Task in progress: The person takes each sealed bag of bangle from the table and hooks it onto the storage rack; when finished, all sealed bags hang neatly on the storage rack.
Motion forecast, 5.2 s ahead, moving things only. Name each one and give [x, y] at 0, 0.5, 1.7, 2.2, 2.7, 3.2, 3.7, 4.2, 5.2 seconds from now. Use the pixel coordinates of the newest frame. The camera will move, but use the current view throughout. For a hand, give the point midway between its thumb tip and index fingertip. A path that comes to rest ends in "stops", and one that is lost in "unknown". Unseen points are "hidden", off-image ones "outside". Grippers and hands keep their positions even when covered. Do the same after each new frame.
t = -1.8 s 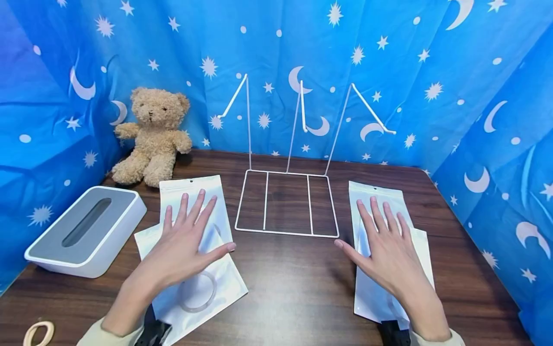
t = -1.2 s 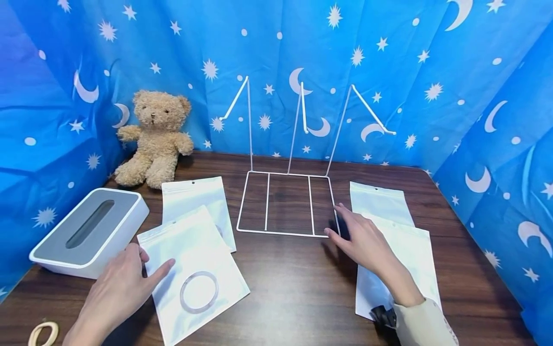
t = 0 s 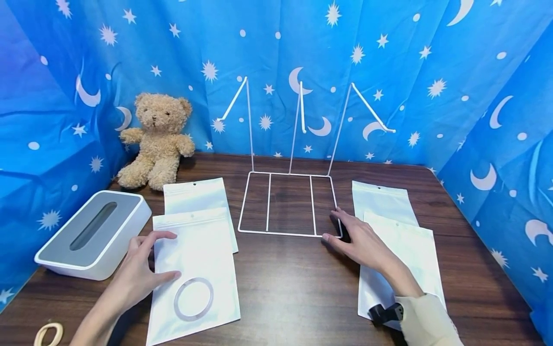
white sealed bag with brownish bangle: [194, 274] [199, 264] [218, 181] [218, 177] [234, 150] [240, 131] [239, 127] [244, 124] [244, 124]
white sealed bag with brownish bangle: [198, 202] [198, 202] [198, 202] [198, 202] [198, 202] [198, 202] [198, 202] [198, 202] [202, 223]
left hand: [182, 254] [189, 238] [199, 164] [197, 158] [217, 131] [228, 115] [229, 118] [194, 163] [191, 210]

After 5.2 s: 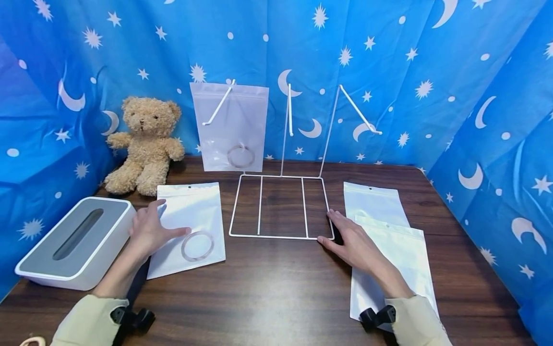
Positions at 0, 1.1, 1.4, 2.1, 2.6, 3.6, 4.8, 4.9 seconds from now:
white sealed bag with brownish bangle: [188, 228] [201, 233] [195, 229] [195, 220] [241, 203] [285, 184] [288, 144] [288, 143]
left hand: [180, 215] [198, 214] [190, 214] [187, 202] [224, 189] [265, 167] [274, 131] [274, 130]

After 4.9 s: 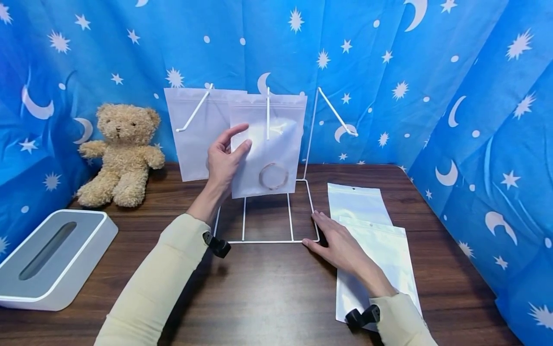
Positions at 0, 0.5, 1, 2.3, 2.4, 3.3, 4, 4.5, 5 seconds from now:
white sealed bag with brownish bangle: [267, 146] [267, 142] [268, 138] [264, 135] stops
left hand: [253, 133] [253, 132] [254, 129] [228, 179] [226, 197] [226, 226] [227, 227] unknown

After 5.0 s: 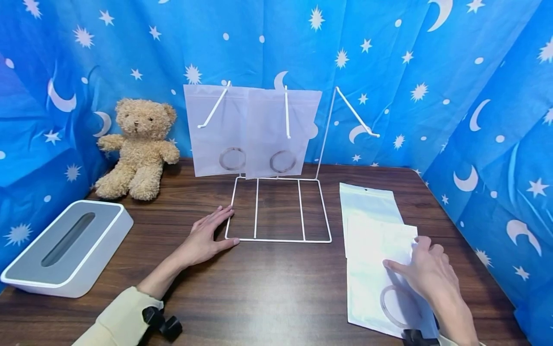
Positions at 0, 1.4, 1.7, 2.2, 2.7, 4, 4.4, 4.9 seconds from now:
white sealed bag with brownish bangle: [387, 273] [378, 196] [378, 191] [374, 191] [354, 166] [336, 137] [333, 129] [333, 129]
right hand: [407, 251] [407, 196] [406, 189] [400, 186] [377, 157] [361, 143] [390, 164] [397, 190]

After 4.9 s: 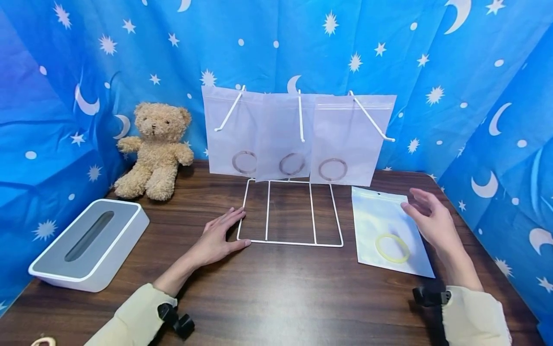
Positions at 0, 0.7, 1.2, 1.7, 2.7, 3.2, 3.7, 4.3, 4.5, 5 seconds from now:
white sealed bag with yellow-green bangle: [390, 230] [390, 234] [385, 226] [384, 213] [327, 205] [308, 193] [310, 191] [304, 188] [303, 185] [299, 173]
right hand: [411, 194] [409, 227] [402, 215] [405, 202] [354, 209] [336, 198] [337, 196] [329, 190] [326, 187] [320, 172]

